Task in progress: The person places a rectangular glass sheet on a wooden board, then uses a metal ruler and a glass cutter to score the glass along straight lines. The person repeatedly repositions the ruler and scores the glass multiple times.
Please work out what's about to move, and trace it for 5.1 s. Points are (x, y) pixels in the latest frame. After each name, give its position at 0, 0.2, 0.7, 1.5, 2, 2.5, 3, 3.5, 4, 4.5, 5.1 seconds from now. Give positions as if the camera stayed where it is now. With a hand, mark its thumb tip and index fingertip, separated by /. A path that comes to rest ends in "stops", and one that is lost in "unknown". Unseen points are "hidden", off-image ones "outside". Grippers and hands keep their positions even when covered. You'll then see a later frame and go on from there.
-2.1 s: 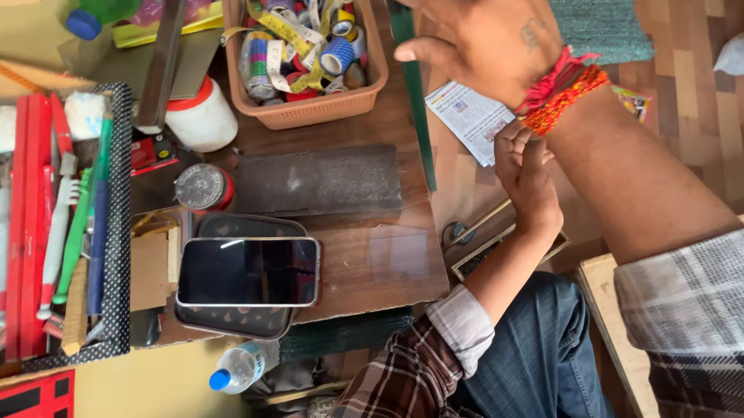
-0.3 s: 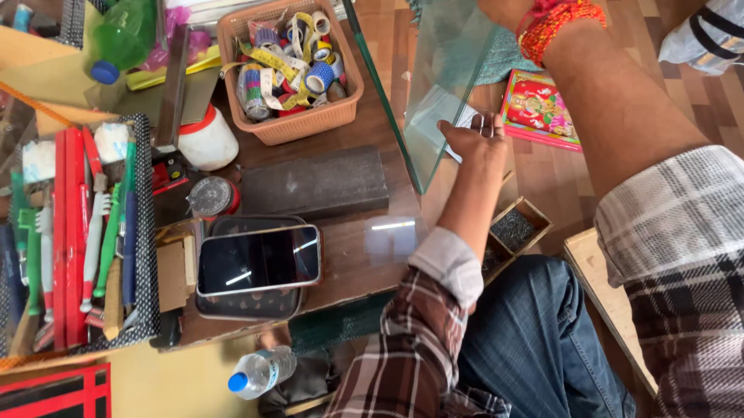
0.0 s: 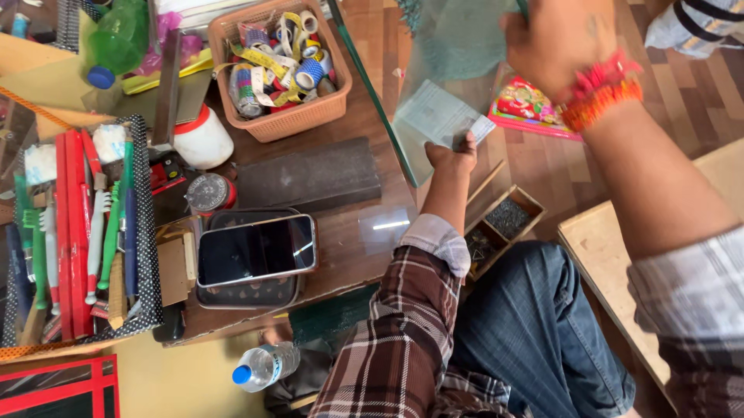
long rectangular glass sheet: (459, 81) (491, 103) (694, 280) outside outside outside outside outside outside outside outside
left hand: (418, 134)/(449, 115) (437, 138)/(455, 129) (563, 203)/(551, 201) (736, 332)/(674, 314) (713, 334)/(664, 313) (608, 239)/(625, 199) (603, 244)/(618, 217) (605, 242)/(616, 220) (602, 241)/(613, 219) (600, 241)/(609, 220) (705, 328)/(712, 315)

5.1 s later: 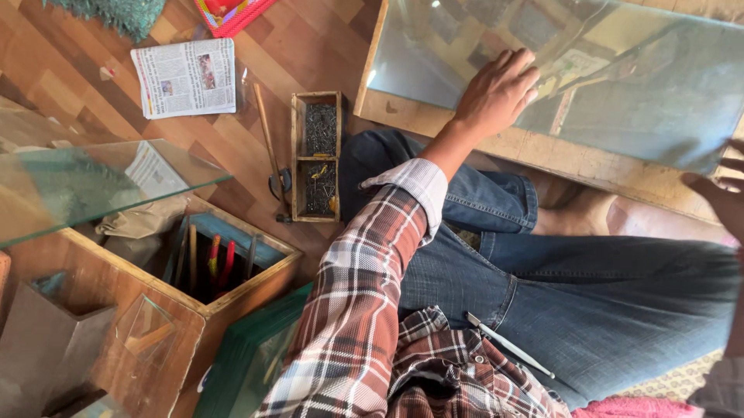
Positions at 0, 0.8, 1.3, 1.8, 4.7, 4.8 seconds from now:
long rectangular glass sheet: (558, 75) (547, 97) stops
long dark metal ruler: hidden (657, 155) (522, 142) (525, 140) (532, 121) (532, 124)
silver glass cutter: (509, 345) (509, 345) (509, 345) (500, 308) (588, 81) (571, 116)
left hand: (537, 91)/(533, 74) (528, 100)/(544, 53) (506, 149)/(550, 68) (503, 149)/(545, 67) (515, 144)/(554, 59) (514, 145)/(553, 60)
right hand: (661, 160)/(696, 136) (640, 208)/(650, 173) (513, 283)/(521, 276) (517, 330)/(508, 276) (568, 83)/(575, 85) (563, 102)/(567, 104)

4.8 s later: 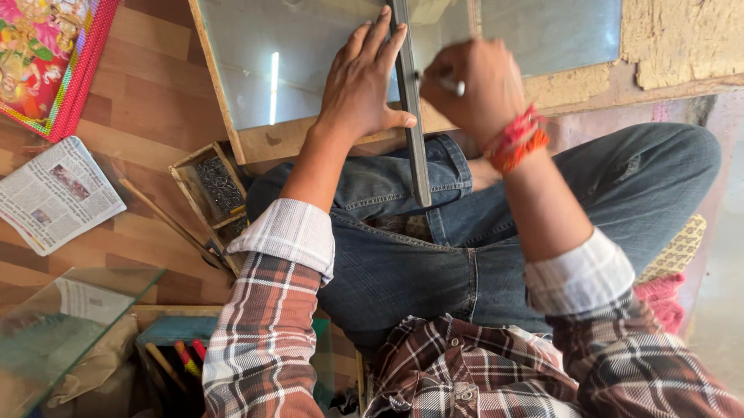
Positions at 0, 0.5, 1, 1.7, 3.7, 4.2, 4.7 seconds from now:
long rectangular glass sheet: (418, 49) (418, 49) (418, 49) (420, 117) (381, 73) (376, 75) (390, 70)
long dark metal ruler: (412, 102) (414, 127) (433, 150) (558, 157) (286, 185) stops
silver glass cutter: (444, 82) (440, 128) (448, 195) (521, 142) outside hidden hidden
small cut glass piece: hidden hidden hidden hidden (700, 81) (740, 35) hidden
left hand: (408, 126)/(400, 22) (406, 136)/(401, 33) (413, 146)/(398, 55) (415, 180)/(411, 167) (528, 161)/(522, 102) (434, 157)/(418, 110) (387, 153)/(362, 96)
right hand: (425, 77)/(431, 74) (425, 125)/(431, 118) (441, 188)/(450, 170) (503, 138)/(508, 123) (708, 46)/outside outside (598, 92)/(643, 53)

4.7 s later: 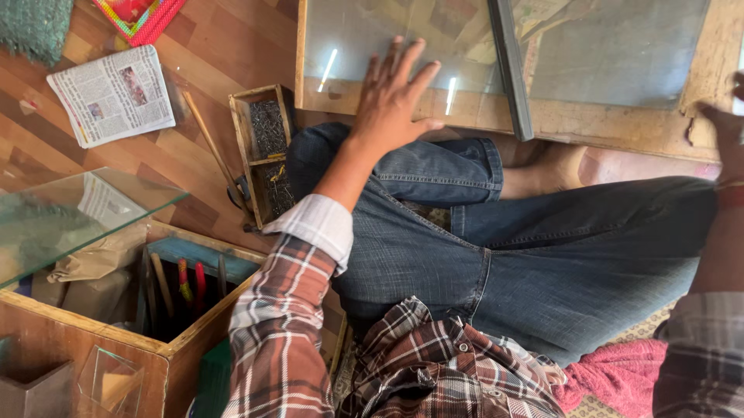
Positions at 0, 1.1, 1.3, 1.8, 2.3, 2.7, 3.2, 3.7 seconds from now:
long rectangular glass sheet: (465, 49) (493, 53) (500, 57) (489, 52) (484, 53) (488, 57) (482, 59) (482, 59)
long dark metal ruler: (510, 67) (510, 67) (510, 67) (510, 67) (510, 67) (510, 67) (394, 49) (473, 64)
silver glass cutter: hidden (690, 99) (692, 101) (572, 115) (559, 115) (558, 118) (488, 106) (498, 96)
left hand: (439, 125)/(435, 62) (390, 103)/(377, 44) (428, 124)/(428, 64) (398, 112)/(386, 61) (380, 89)/(363, 40) (374, 87)/(361, 38) (407, 80)/(403, 9) (476, 105)/(498, 28)
right hand: (656, 117)/(710, 87) (637, 109)/(686, 81) (642, 119)/(688, 93) (544, 125)/(569, 113) (529, 128)/(554, 114) (528, 129)/(550, 112) (474, 114)/(482, 94) (485, 111)/(497, 85)

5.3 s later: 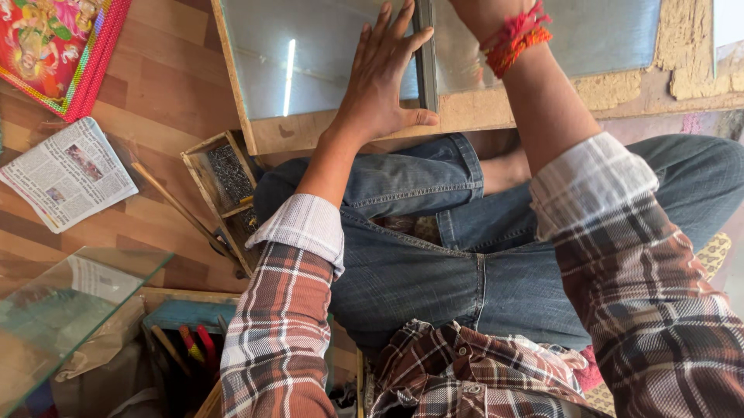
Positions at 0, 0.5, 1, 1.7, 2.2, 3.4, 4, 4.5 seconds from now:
long rectangular glass sheet: (436, 49) (436, 49) (436, 49) (436, 49) (388, 81) (372, 71) (366, 50) (367, 52)
long dark metal ruler: (427, 58) (424, 58) (426, 63) (440, 82) (514, 31) stops
silver glass cutter: hidden hidden (470, 32) (458, 129) (487, 153) (498, 156) outside (512, 100)
left hand: (440, 127)/(436, 23) (437, 126)/(430, 31) (438, 127)/(431, 34) (420, 131)/(430, 39) (437, 162)/(445, 109) (453, 163)/(452, 113) (460, 166)/(456, 112) (465, 156)/(468, 109)

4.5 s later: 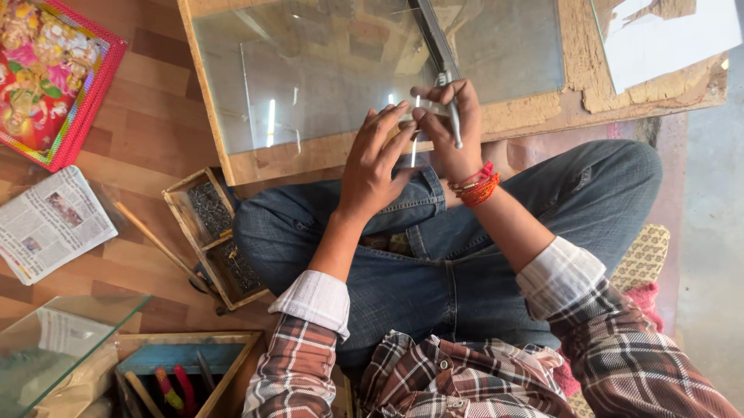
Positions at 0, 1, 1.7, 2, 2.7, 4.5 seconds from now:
long rectangular glass sheet: (331, 87) (359, 82) (369, 66) (382, 68) (383, 75) (384, 101)
long dark metal ruler: (436, 44) (436, 44) (436, 44) (436, 44) (436, 44) (381, 114)
silver glass cutter: (452, 113) hidden hidden (572, 64) (572, 67) (423, 135)
small cut glass piece: (477, 70) hidden (638, 53) stops
left hand: (420, 162)/(415, 119) (331, 143)/(313, 103) (303, 57)/outside (290, 56)/outside (337, 62)/(333, 20) (390, 150)/(369, 57)

